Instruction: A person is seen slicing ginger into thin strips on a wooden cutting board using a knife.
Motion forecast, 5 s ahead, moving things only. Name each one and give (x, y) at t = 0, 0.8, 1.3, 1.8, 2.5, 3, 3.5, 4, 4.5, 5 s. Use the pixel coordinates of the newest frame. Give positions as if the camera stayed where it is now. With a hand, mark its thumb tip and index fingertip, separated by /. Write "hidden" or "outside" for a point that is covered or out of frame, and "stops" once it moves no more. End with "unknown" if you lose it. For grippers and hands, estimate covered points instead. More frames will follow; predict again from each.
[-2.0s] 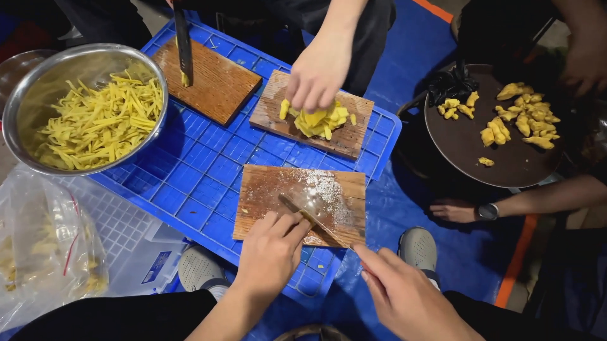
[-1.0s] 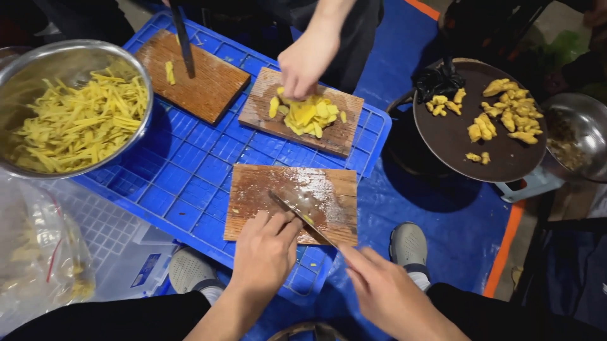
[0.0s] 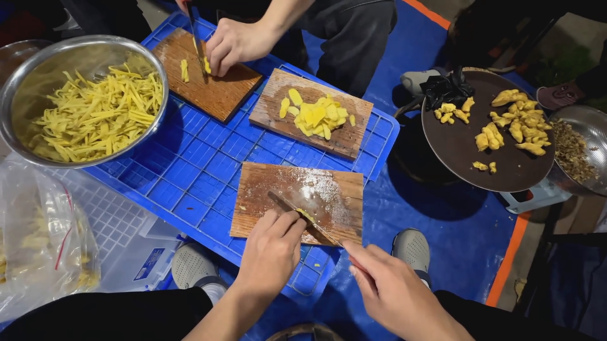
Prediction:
knife with red handle: (328, 237) (328, 235) (329, 233) (325, 235) (334, 230) (326, 234) (324, 235) (322, 235) (340, 229) (339, 227)
left hand: (302, 227)/(304, 223) (298, 226)/(306, 222) (298, 225)/(303, 224) (298, 226)/(297, 235) (296, 227)/(300, 224) (296, 224)/(294, 232) (297, 224)/(295, 232) (295, 224)/(293, 235) (294, 222)/(297, 223) (294, 217)/(295, 206)
right hand: (352, 269)/(341, 241) (346, 259)/(333, 234) (347, 259)/(337, 232) (345, 262)/(334, 235) (348, 251)/(333, 231) (344, 259)/(333, 231) (342, 259)/(330, 235) (344, 263)/(331, 236) (354, 253)/(338, 231) (353, 250)/(340, 227)

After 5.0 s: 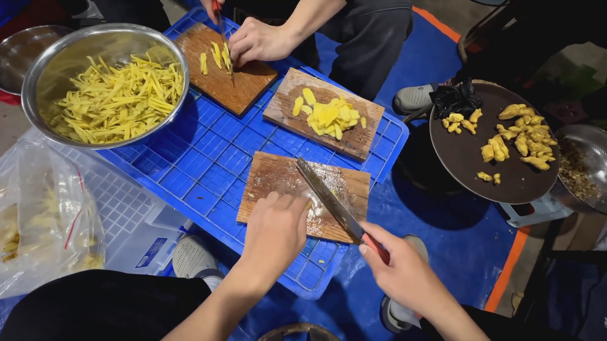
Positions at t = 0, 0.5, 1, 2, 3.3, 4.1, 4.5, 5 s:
knife with red handle: (349, 224) (336, 243) (323, 257) (315, 252) (322, 243) (322, 245) (339, 231) (338, 229)
small sliced ginger piece: (306, 205) (291, 209) (289, 217) (290, 219) (297, 215) (292, 210) (292, 207) (298, 202)
left hand: (305, 212)/(306, 202) (291, 214)/(284, 228) (282, 216)/(283, 219) (288, 220)/(291, 215) (295, 215)/(297, 213) (289, 212)/(294, 213) (291, 209)/(289, 212) (314, 215)/(314, 207)
right hand: (362, 247)/(349, 225) (340, 262)/(330, 242) (326, 269)/(314, 254) (315, 263)/(306, 267) (326, 268)/(316, 258) (329, 269)/(315, 250) (353, 262)/(347, 233) (351, 262)/(347, 234)

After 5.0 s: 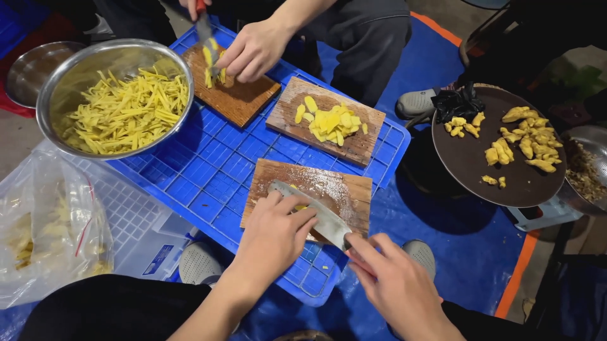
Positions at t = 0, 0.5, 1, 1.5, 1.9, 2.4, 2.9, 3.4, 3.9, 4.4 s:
knife with red handle: (340, 234) (364, 245) (339, 251) (324, 256) (340, 229) (359, 149) (369, 164) (367, 186) (378, 171) (393, 162)
small sliced ginger piece: (300, 207) (300, 208) (299, 209) (294, 213) (307, 172) (332, 122) (340, 118) (335, 133) (325, 125) hidden
left hand: (315, 220)/(315, 212) (299, 229)/(294, 189) (299, 224)/(292, 193) (287, 211)/(282, 221) (297, 191)/(297, 174) (291, 189)/(289, 175) (283, 196)/(280, 184) (341, 171)/(337, 147) (327, 123)/(329, 115) (324, 154)/(306, 160)
right hand: (353, 266)/(349, 239) (379, 265)/(365, 256) (347, 264)/(342, 281) (337, 271)/(330, 283) (351, 240)/(337, 248) (359, 178)/(361, 154) (374, 171)/(370, 160) (382, 194)/(367, 195) (390, 170)/(374, 176) (406, 165)/(384, 166)

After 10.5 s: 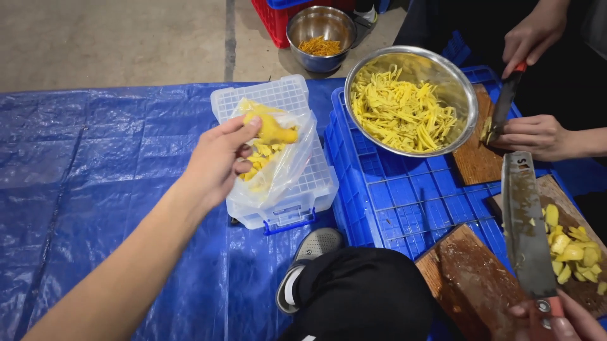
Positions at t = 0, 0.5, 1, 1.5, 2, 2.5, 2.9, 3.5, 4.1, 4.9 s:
large peeled ginger knob: (269, 128) (544, 273) (511, 304) (490, 323) (509, 325) (508, 323) (510, 327) (497, 323) (492, 325) (489, 323)
left hand: (262, 121)/(265, 122) (527, 262)/(526, 251) (483, 312)/(469, 308) (492, 323)/(479, 306) (496, 326)/(503, 305) (486, 325)/(499, 320) (490, 327)/(506, 325) (477, 320)/(501, 319) (472, 320)/(493, 319) (463, 316)/(492, 317)

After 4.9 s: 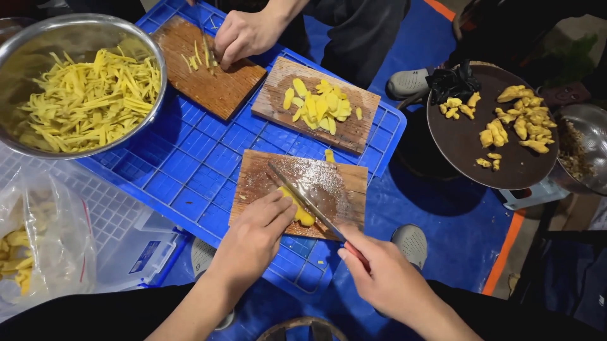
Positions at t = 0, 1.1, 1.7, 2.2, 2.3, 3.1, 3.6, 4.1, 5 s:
knife with red handle: (328, 224) (320, 223) (321, 225) (329, 222) (326, 224) (315, 222) stops

